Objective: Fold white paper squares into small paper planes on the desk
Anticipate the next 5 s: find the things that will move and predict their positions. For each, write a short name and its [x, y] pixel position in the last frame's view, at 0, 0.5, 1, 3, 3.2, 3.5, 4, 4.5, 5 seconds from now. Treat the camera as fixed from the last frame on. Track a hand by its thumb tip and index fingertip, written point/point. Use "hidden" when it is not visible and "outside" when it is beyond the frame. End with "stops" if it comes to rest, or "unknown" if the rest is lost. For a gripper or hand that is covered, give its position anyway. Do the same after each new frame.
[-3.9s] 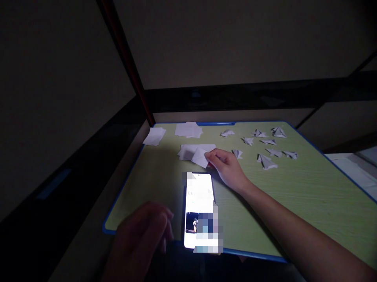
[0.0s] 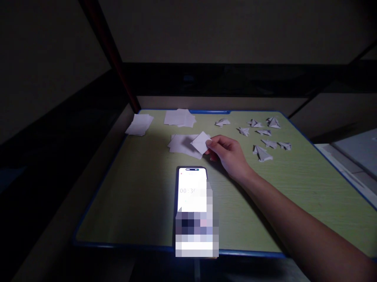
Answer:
partly folded white paper square: [201, 143] [201, 143] [203, 141] hidden hidden hidden [304, 266] [211, 171] [190, 137]

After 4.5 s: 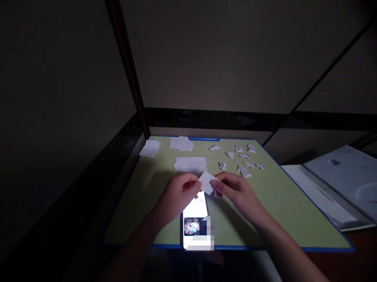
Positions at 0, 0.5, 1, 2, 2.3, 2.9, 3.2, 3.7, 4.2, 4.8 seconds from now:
partly folded white paper square: [207, 183] [192, 159] [192, 162] [192, 155] [192, 156] [194, 159] stops
left hand: [202, 184]/[202, 191] [190, 161]/[188, 166] [189, 163]/[186, 168] [186, 156]/[186, 159] [186, 157]/[186, 159] [187, 156]/[186, 164] stops
right hand: [210, 181]/[212, 189] [195, 155]/[196, 163] [196, 161]/[196, 167] [196, 156]/[196, 161] [196, 156]/[197, 163] [198, 158]/[198, 164] [200, 158]/[199, 163] [202, 157]/[200, 161] [198, 157]/[198, 159] [198, 157]/[197, 161]

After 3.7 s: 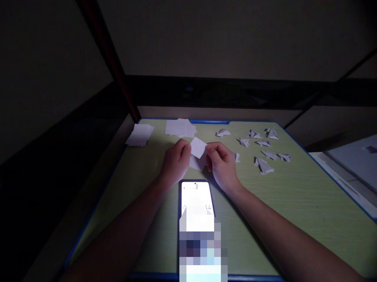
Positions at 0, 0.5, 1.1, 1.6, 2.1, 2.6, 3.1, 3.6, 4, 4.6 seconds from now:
partly folded white paper square: [199, 148] [196, 147] [196, 149] [196, 147] [196, 147] [196, 147] [198, 147] [199, 149] [200, 153] [200, 158]
left hand: [189, 145]/[187, 157] [188, 145]/[186, 155] [189, 146]/[187, 157] [189, 146]/[187, 155] [192, 149]/[190, 154] [191, 148]/[190, 152] [192, 149]/[191, 152] [194, 148]/[192, 152] [200, 154]/[194, 158] [200, 150]/[197, 157]

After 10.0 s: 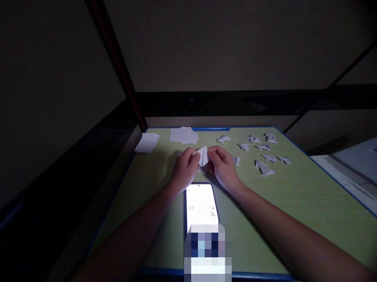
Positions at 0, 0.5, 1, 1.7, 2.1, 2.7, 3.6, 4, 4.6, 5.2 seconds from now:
right hand: [208, 149]/[207, 157] [209, 149]/[208, 158] [208, 147]/[209, 156] [207, 148]/[209, 158] [205, 151]/[205, 159] [204, 151]/[208, 156] [203, 157]/[205, 146] [201, 158]/[202, 144] stops

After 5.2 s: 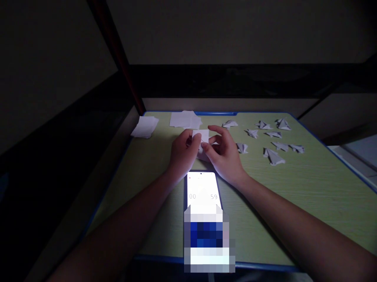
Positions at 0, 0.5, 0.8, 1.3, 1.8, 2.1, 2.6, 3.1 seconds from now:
left hand: [199, 136]/[196, 144] [197, 138]/[195, 123] [196, 138]/[199, 127] [197, 139]/[204, 130] [199, 138]/[202, 128] [199, 138]/[200, 134] [201, 139]/[201, 143] [201, 139]/[201, 145]
right hand: [202, 145]/[206, 129] [206, 142]/[207, 129] [205, 137]/[205, 137] [201, 140]/[207, 151] [200, 142]/[208, 152] [207, 135]/[209, 145] [209, 134]/[210, 142] [210, 132]/[212, 144]

